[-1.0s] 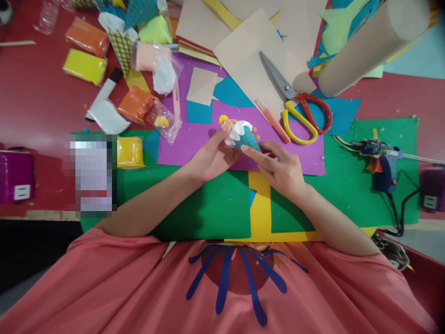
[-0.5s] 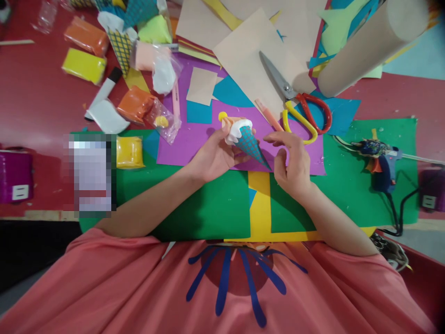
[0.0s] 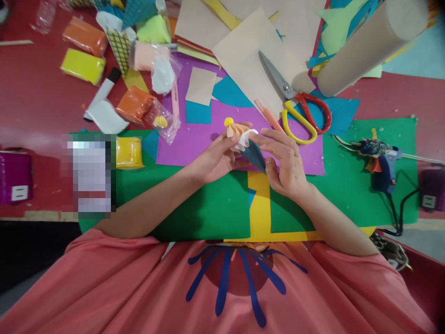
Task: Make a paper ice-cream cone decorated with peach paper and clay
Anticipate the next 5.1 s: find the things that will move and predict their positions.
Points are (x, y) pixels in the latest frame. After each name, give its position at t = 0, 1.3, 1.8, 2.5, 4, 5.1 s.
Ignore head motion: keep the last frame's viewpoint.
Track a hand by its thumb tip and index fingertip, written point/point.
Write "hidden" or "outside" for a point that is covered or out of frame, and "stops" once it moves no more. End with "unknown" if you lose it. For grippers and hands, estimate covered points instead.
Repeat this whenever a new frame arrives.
left hand: (243, 131)/(249, 127) (242, 128)/(249, 117) (232, 123)/(245, 122) (238, 125)/(247, 120) (237, 126)/(246, 128) (242, 130)/(247, 130)
right hand: (268, 159)/(254, 144) (268, 159)/(253, 144) (252, 161)/(252, 137) (254, 163)/(245, 147) (247, 165)/(240, 145) (252, 166)/(246, 159)

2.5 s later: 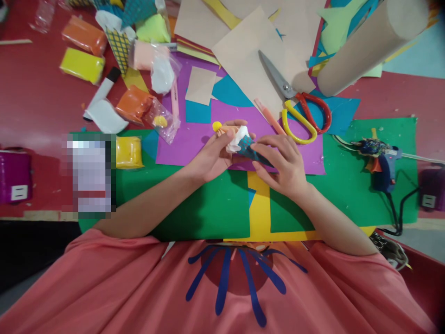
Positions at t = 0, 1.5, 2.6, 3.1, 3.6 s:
left hand: (238, 125)/(247, 120) (237, 126)/(245, 127) stops
right hand: (253, 162)/(245, 146) (247, 164)/(240, 144) (251, 166)/(245, 158) (252, 168)/(245, 158) (258, 168)/(251, 159)

